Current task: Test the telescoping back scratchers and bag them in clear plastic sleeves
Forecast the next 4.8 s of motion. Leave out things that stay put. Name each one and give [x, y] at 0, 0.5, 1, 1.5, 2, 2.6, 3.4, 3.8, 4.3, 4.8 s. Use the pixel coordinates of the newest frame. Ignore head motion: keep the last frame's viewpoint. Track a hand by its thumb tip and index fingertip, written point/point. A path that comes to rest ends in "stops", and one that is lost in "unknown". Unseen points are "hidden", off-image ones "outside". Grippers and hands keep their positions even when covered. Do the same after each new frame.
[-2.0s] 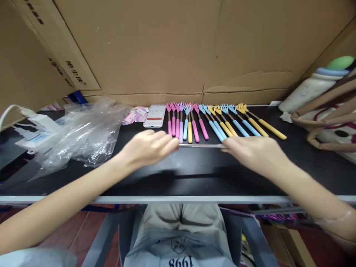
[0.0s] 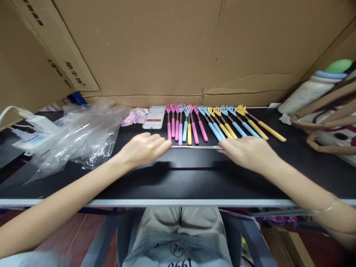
purple telescoping back scratcher: [198, 147] [198, 152] [197, 132] [198, 133] [203, 136] [207, 150] [202, 140] [216, 135] [208, 138] [202, 139]
left hand: [169, 145]/[161, 148] [187, 150]/[177, 149] [108, 127]/[99, 129] [106, 131]/[100, 130] [116, 134]/[108, 135] [173, 149]/[174, 150] [149, 140]/[142, 140] [126, 135]/[116, 135] [121, 137]/[113, 136] [125, 137]/[118, 137]
right hand: [218, 147]/[229, 148] [199, 150]/[206, 149] [279, 137]/[292, 136] [284, 136]/[293, 138] [287, 140]/[290, 137] [211, 149]/[218, 150] [247, 143]/[255, 143] [297, 140]/[301, 142] [291, 142]/[297, 145] [274, 141]/[283, 144]

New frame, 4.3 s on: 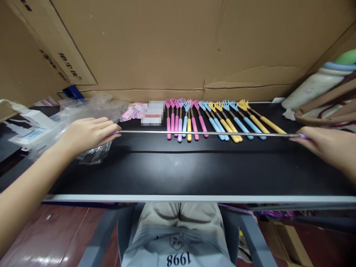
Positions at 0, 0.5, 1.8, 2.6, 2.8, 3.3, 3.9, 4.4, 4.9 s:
purple telescoping back scratcher: [209, 133] [203, 134] [199, 130] [207, 130] [207, 134] [202, 154] [200, 135] [194, 144] [194, 149]
left hand: [119, 132]/[111, 131] [123, 133]/[117, 132] [120, 131]/[108, 131] [116, 130]/[108, 131] [128, 131]/[122, 131] [186, 149]/[177, 152] [179, 135]/[175, 133] [170, 148]/[169, 141] [167, 155]/[167, 145]
right hand: [295, 138]/[302, 141] [279, 137]/[287, 140] [271, 131]/[281, 132] [290, 135]/[293, 133] [279, 135]/[279, 134] [206, 152]/[208, 152] [206, 140]/[210, 138] [214, 148]/[211, 145] [213, 153]/[212, 150]

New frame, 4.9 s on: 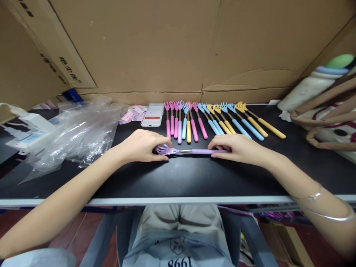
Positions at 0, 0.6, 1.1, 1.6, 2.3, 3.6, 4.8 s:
left hand: [167, 157]/[167, 147] [166, 158]/[168, 148] [167, 157]/[168, 147] [164, 156]/[168, 146] [159, 141]/[164, 144] [157, 139]/[162, 141] [156, 140]/[161, 142]

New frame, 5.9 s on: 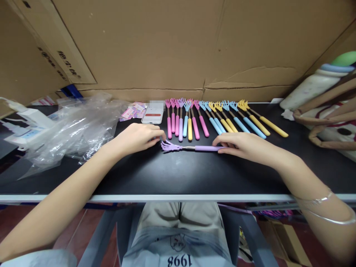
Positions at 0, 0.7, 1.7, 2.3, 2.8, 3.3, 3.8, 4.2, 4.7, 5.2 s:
purple telescoping back scratcher: [196, 148] [197, 148] [196, 148] [196, 148] [274, 68] [271, 107] [268, 116] stops
left hand: [158, 137]/[162, 140] [156, 137]/[162, 140] [155, 136]/[161, 140] [156, 136]/[161, 141] [157, 137]/[163, 142] [160, 139]/[164, 142] [160, 139]/[164, 143] [162, 139]/[166, 143] [178, 148]/[181, 151] [184, 156]/[187, 156]
right hand: [218, 151]/[216, 148] [218, 151]/[216, 148] [218, 151]/[215, 148] [209, 148]/[208, 146] [277, 85]/[280, 80] [276, 113]/[279, 111] [268, 123]/[272, 119] [276, 113]/[275, 110] [219, 125]/[213, 127] [195, 152]/[198, 155]

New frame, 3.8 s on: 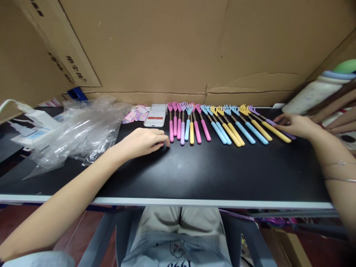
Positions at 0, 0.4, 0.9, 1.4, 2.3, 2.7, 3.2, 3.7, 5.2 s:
left hand: [162, 142]/[166, 146] [164, 143]/[168, 147] [180, 152]/[182, 155] [186, 160]/[189, 160] [188, 159]/[188, 160] [187, 159]/[186, 161] [188, 158]/[187, 162] stops
right hand: [270, 128]/[274, 124] [278, 119]/[277, 116] [221, 130]/[215, 131] [197, 156]/[200, 159] [199, 155]/[197, 158] [199, 156]/[198, 158] [202, 156]/[200, 159] [202, 156]/[200, 159] unknown

